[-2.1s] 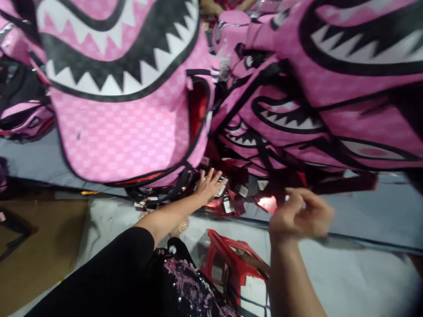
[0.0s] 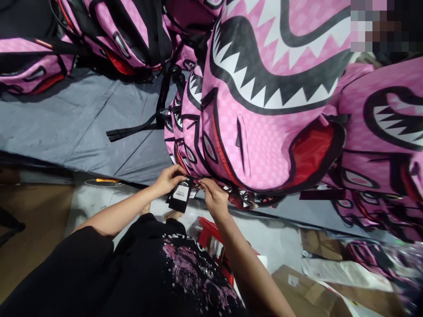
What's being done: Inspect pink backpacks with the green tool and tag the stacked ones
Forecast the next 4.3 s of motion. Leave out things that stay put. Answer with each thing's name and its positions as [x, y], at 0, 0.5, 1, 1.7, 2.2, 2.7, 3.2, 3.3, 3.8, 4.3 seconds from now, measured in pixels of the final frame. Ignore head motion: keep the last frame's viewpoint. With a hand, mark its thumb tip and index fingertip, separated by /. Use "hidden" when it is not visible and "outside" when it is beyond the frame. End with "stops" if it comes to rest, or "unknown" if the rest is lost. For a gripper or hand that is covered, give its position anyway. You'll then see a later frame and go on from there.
black hang tag with barcode: [180, 194] [192, 195] [176, 196] [176, 196] [179, 195] [179, 195] [180, 197] [182, 194] [187, 197] [191, 201]
left hand: [186, 178]/[186, 176] [197, 182]/[196, 183] [194, 183]/[195, 184] [191, 183]/[191, 186] [187, 184]/[189, 186] [191, 185]/[188, 186] [191, 185]/[192, 184] [190, 186]/[192, 187] [196, 186]/[191, 185] [199, 187]/[192, 185]
right hand: [203, 185]/[197, 182] [203, 183]/[201, 185] [200, 185]/[198, 188] [197, 186]/[197, 191] [198, 185]/[196, 189] [198, 185]/[197, 188] [198, 185]/[196, 188] [197, 184]/[196, 188] [200, 183]/[198, 181] [203, 184]/[203, 185]

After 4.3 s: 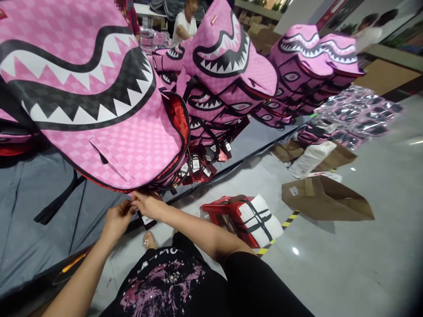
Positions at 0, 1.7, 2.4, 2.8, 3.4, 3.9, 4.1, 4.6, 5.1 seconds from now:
black hang tag with barcode: hidden hidden hidden hidden hidden [214, 177] [213, 185] [153, 217] [141, 211]
left hand: [135, 207]/[134, 208] [141, 216]/[122, 213] [202, 169]/[201, 163] [203, 164]/[201, 159] [198, 163]/[199, 155] [203, 164]/[203, 157] [207, 175]/[207, 173] [140, 221]/[144, 219] [126, 203]/[130, 199]
right hand: [134, 203]/[133, 204] [173, 206]/[165, 203] [197, 151]/[199, 151] [198, 151]/[200, 151] unknown

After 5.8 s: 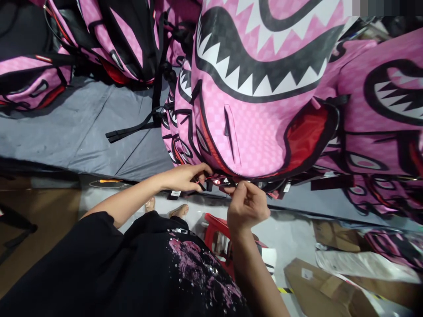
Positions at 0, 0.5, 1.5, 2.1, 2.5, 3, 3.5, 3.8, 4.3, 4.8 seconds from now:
black hang tag with barcode: [209, 185] [209, 183] [207, 187] [206, 196] [206, 198] [206, 203] [208, 205] [208, 206] stops
left hand: [200, 190]/[211, 177] [204, 186]/[207, 188] [206, 179]/[206, 183] [210, 179]/[204, 181] [210, 183]/[203, 183] [207, 182]/[206, 182] stops
right hand: [240, 185]/[242, 182] [221, 183]/[215, 182] [216, 184]/[212, 185] [216, 181]/[214, 183] [212, 184]/[213, 186] [213, 182]/[212, 184] [214, 182]/[211, 182] [214, 181]/[213, 176] stops

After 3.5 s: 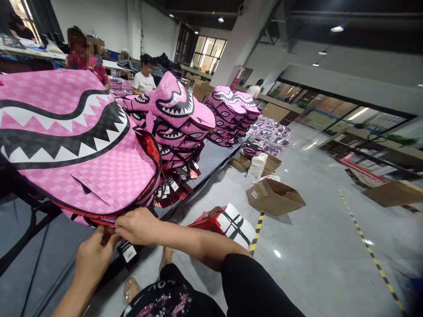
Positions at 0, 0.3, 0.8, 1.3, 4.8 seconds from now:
left hand: [116, 235]/[114, 235] [114, 235]/[114, 233] [115, 236]/[114, 233] [114, 237]/[115, 236] [210, 151]/[209, 147]
right hand: [116, 232]/[118, 232] [114, 231]/[114, 227] [114, 230]/[115, 226] [115, 230]/[116, 226] [203, 149]/[200, 148]

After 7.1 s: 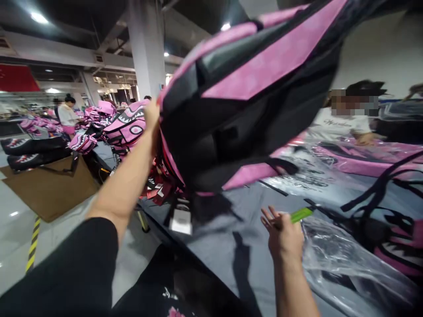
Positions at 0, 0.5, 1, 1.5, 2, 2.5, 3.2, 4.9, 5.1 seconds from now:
pink shark backpack: hidden [213, 256] [223, 252] [215, 246] [205, 238] [209, 232] [211, 229] [235, 254] [228, 287]
green pen-shaped tool: [299, 216] [303, 288] [221, 230] [258, 299] outside [283, 295] [291, 291] [315, 306] [252, 292]
right hand: [282, 213]/[277, 216] [278, 281]/[281, 289] [223, 243]/[229, 225] [239, 280]/[266, 274] [261, 281]/[275, 287] [257, 253]/[259, 258] [257, 248]/[259, 257] [248, 251]/[253, 246] [241, 268]/[236, 260]

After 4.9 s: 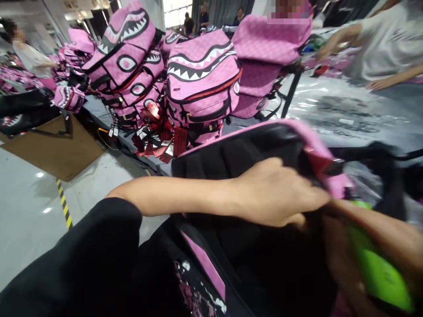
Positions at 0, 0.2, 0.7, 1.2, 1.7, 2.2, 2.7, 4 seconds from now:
pink shark backpack: [261, 211] [249, 238] [254, 239] [256, 231] [251, 223] [249, 219] [247, 218] [244, 216]
green pen-shaped tool: [377, 269] [277, 242] [274, 248] [297, 228] [283, 220] [285, 217] [282, 215] [280, 213]
left hand: [297, 223]/[293, 205] [257, 218]/[255, 208] [255, 196]/[285, 172] [262, 193]/[294, 176] [263, 185]/[282, 172] [267, 190]/[301, 181] [271, 192]/[297, 181] [269, 192]/[293, 182]
right hand: [302, 217]/[307, 210] [277, 229]/[269, 220] [261, 232]/[258, 218] [277, 220]/[277, 212] [270, 213]/[263, 206] [270, 211]/[263, 205] [265, 208]/[259, 202] [265, 206]/[261, 202]

